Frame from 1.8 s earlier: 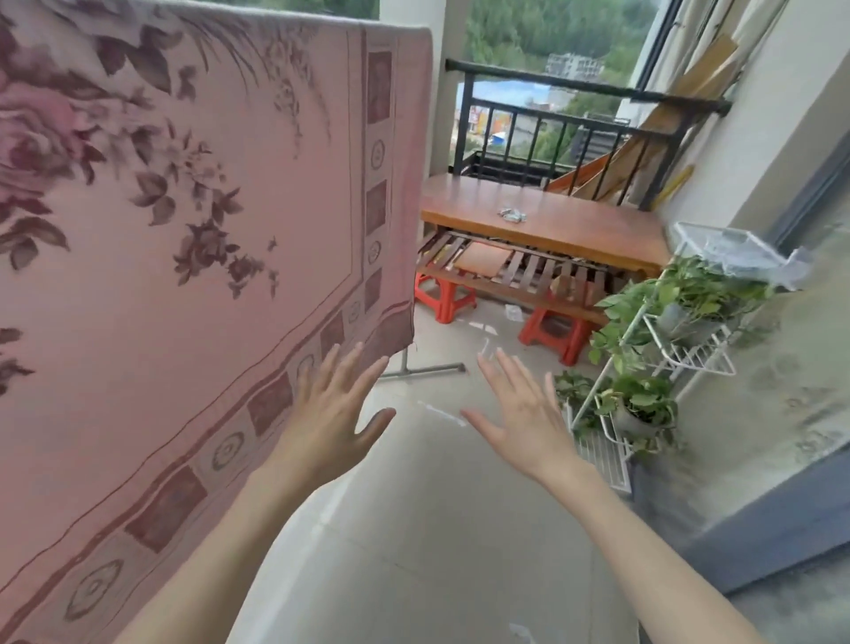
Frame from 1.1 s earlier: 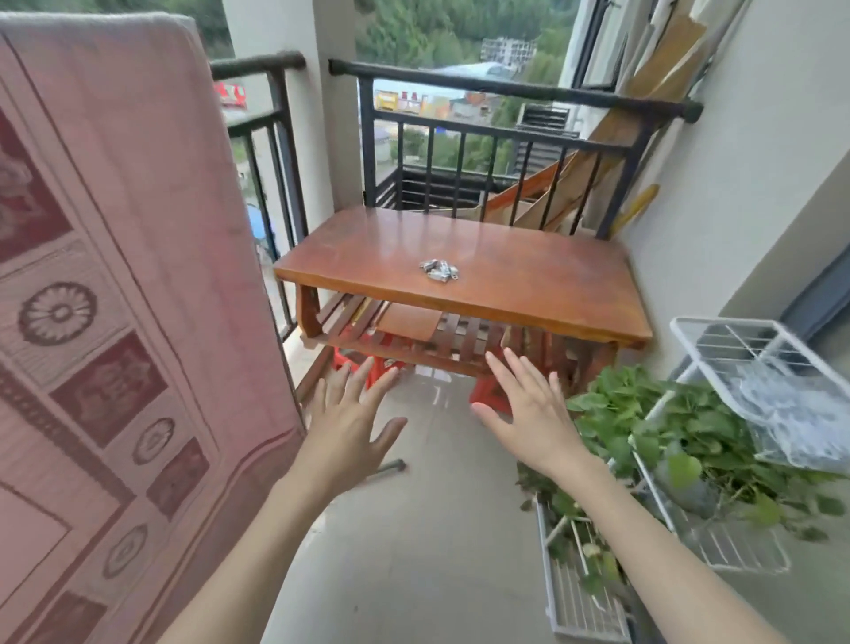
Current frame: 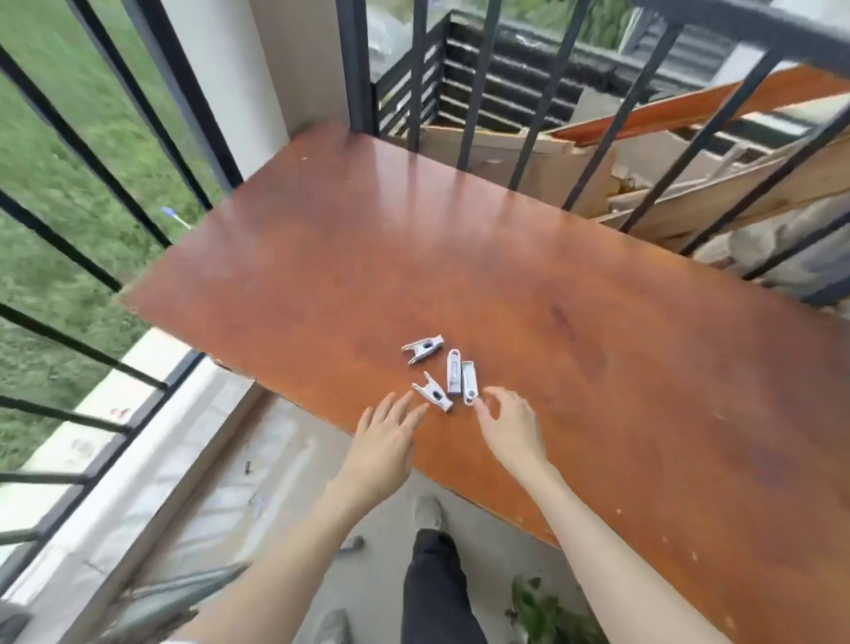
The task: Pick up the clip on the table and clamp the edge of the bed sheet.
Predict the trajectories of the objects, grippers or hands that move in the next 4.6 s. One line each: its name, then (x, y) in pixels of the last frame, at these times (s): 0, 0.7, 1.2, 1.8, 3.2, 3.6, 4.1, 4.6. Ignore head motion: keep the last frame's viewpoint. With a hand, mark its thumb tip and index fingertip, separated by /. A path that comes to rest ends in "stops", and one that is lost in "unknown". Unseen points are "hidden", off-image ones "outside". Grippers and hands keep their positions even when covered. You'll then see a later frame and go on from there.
light gray plastic clip: (433, 393) (432, 399) (235, 495) outside hidden hidden hidden hidden
light gray plastic clip: (470, 382) (474, 371) (306, 440) outside hidden hidden hidden hidden
left hand: (407, 431)/(424, 392) (427, 394)/(424, 378) (230, 495)/(215, 502) unknown
right hand: (478, 398)/(482, 392) (477, 374)/(478, 380) (301, 448)/(291, 417) outside unknown

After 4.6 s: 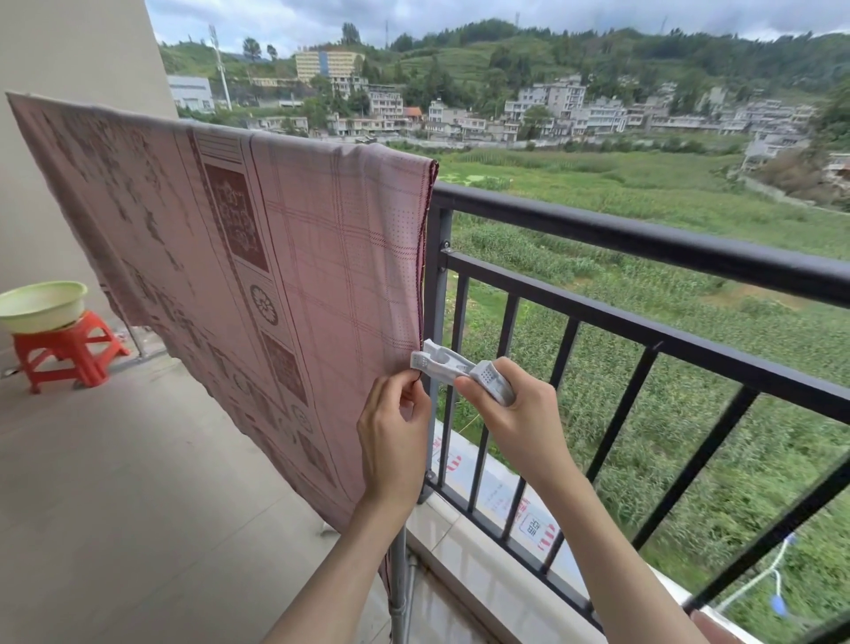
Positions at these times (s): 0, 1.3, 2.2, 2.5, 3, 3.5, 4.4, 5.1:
pink floral bed sheet: (259, 285) (293, 308) (292, 329) (293, 316) (305, 312) (296, 321) (291, 322) (291, 333)
light gray plastic clip: (493, 381) (431, 462) (467, 448) (472, 444) (469, 463) (443, 542) (434, 546) (451, 559)
left hand: (417, 389)/(420, 375) (377, 485)/(380, 485) (309, 508)/(316, 498) (309, 521)/(314, 510) (291, 497)/(295, 493) (408, 530)/(407, 537) (413, 512)/(414, 520) (412, 516)/(409, 525)
right hand: (457, 377)/(489, 403) (408, 468)/(409, 471) (475, 457)/(468, 455) (455, 450)/(452, 447) (461, 460)/(466, 470) (429, 546)/(441, 559) (415, 553)/(425, 567) (452, 571)/(443, 570)

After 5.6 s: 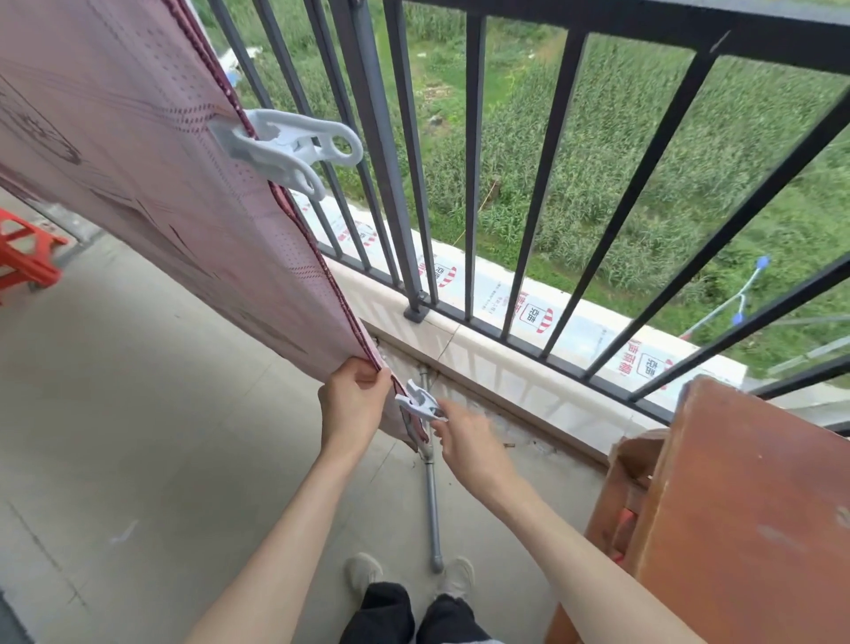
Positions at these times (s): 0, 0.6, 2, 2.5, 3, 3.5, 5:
pink floral bed sheet: (153, 166) (167, 184) (362, 120) stops
light gray plastic clip: (420, 404) (404, 390) hidden hidden hidden hidden hidden
light gray plastic clip: hidden hidden outside (146, 500) outside outside outside
light gray plastic clip: hidden hidden outside (262, 514) outside outside outside
left hand: (383, 369)/(384, 378) (390, 388)/(394, 385) outside (145, 512)/(156, 483) outside outside outside
right hand: (437, 416)/(434, 409) (398, 426)/(429, 370) outside (260, 519)/(280, 509) outside outside outside

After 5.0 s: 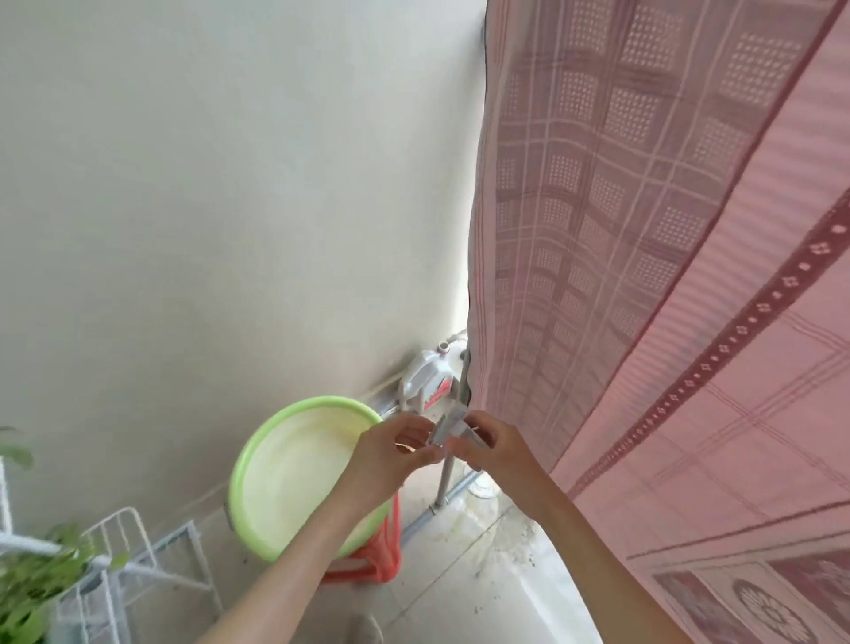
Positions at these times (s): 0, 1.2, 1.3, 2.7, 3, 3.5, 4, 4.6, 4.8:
pink floral bed sheet: (691, 305) (645, 248) (660, 256) (635, 298) (647, 306) (631, 313) (627, 375) (613, 385) (624, 385)
light gray plastic clip: (446, 425) (459, 331) (461, 328) (447, 291) (455, 287) (462, 284) stops
light gray plastic clip: (470, 434) (475, 336) (472, 337) (443, 318) (450, 313) (445, 333) (467, 392) (510, 430) (500, 437)
left hand: (443, 455)/(438, 436) (477, 265)/(474, 252) (482, 272)/(486, 256) (478, 260)/(468, 268) (479, 259)/(470, 266) (464, 264)/(463, 275) (461, 356)/(481, 347) (461, 350)/(455, 350) (463, 352)/(459, 354)
right hand: (442, 443)/(441, 434) (459, 326)/(458, 320) (457, 321)/(453, 322) (436, 298)/(422, 297) (442, 293)/(439, 288) (445, 308)/(446, 303) (448, 375)/(476, 389) (501, 416)/(506, 421) (492, 424)/(503, 431)

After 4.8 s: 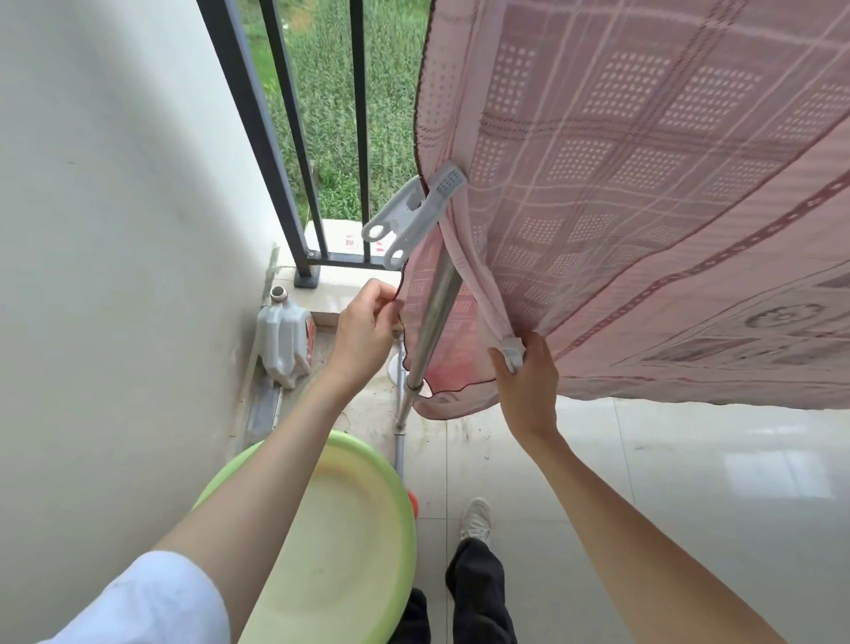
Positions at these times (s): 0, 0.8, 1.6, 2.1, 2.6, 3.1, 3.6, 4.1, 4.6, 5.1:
pink floral bed sheet: (637, 199) (602, 218) (587, 218) (587, 218) (583, 223) (578, 237) (558, 253) (556, 259) (567, 259) (603, 182)
light gray plastic clip: (511, 355) (472, 385) (442, 389) (432, 386) (417, 382) (414, 387) (395, 370) (402, 364) stops
left hand: (396, 300)/(399, 307) (402, 306)/(407, 308) (408, 358)/(417, 324) (424, 317)/(431, 304) (414, 336)/(420, 328) (404, 336)/(396, 338) (404, 334)/(397, 339) (401, 339)/(401, 344) (393, 347)/(398, 347) (538, 406)/(496, 355)
right hand: (492, 349)/(508, 345) (468, 394)/(469, 371) (424, 382)/(436, 375) (402, 388)/(417, 395) (404, 400)/(406, 391) (405, 413)/(398, 408) (382, 396)/(374, 395) (385, 391)/(381, 387) (397, 387)/(388, 379) (612, 389)/(633, 343)

